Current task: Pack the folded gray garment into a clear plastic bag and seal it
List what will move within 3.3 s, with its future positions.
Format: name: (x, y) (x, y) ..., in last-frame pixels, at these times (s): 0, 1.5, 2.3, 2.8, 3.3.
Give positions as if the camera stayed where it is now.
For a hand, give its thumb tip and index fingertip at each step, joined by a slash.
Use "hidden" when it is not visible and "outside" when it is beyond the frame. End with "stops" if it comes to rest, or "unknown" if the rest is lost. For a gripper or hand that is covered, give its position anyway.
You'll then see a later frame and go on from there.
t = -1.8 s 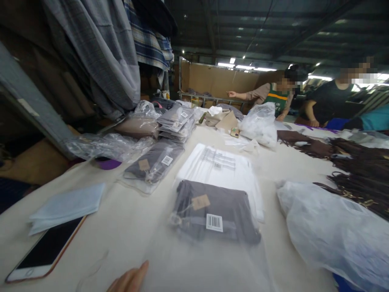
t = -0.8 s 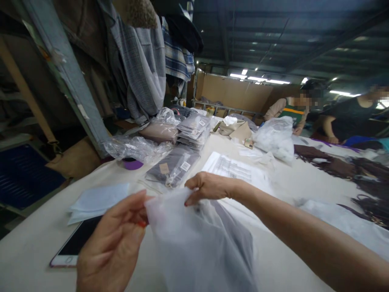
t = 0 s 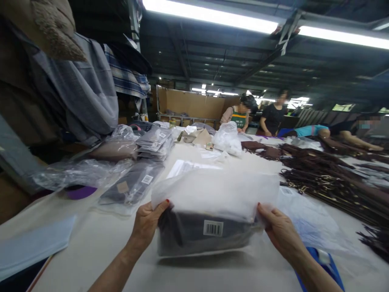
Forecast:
folded gray garment in clear plastic bag: (210, 223) (193, 241) stops
small translucent printed packet: hidden hidden (296, 264) outside outside
right hand: (257, 204)/(254, 202) (280, 281)/(266, 270) (300, 266)/(301, 271) (256, 282)/(259, 290) outside/(224, 278)

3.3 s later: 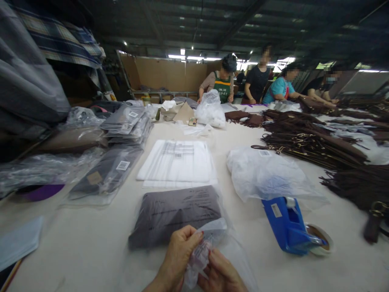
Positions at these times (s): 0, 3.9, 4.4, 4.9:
folded gray garment in clear plastic bag: (177, 217) (179, 225) (178, 225) (179, 232)
left hand: (204, 231)/(198, 243) (136, 263)/(150, 244) outside/(146, 280) (120, 257)/(127, 260)
right hand: (212, 252)/(203, 240) outside/(240, 276) (234, 258)/(217, 251) (228, 240)/(229, 255)

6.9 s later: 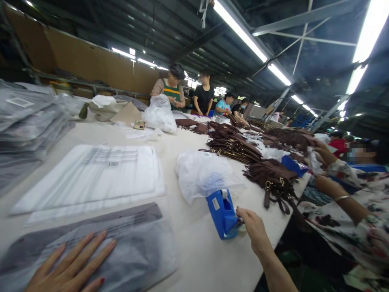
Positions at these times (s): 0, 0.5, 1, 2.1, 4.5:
folded gray garment in clear plastic bag: hidden hidden (90, 258) (90, 267) (87, 270)
strip of clear tape: hidden (240, 234) (240, 237) (152, 202) hidden
right hand: (238, 207)/(236, 215) (248, 236)/(244, 236) (240, 243)/(241, 244) (151, 207)/(154, 204) (78, 265)/(92, 270)

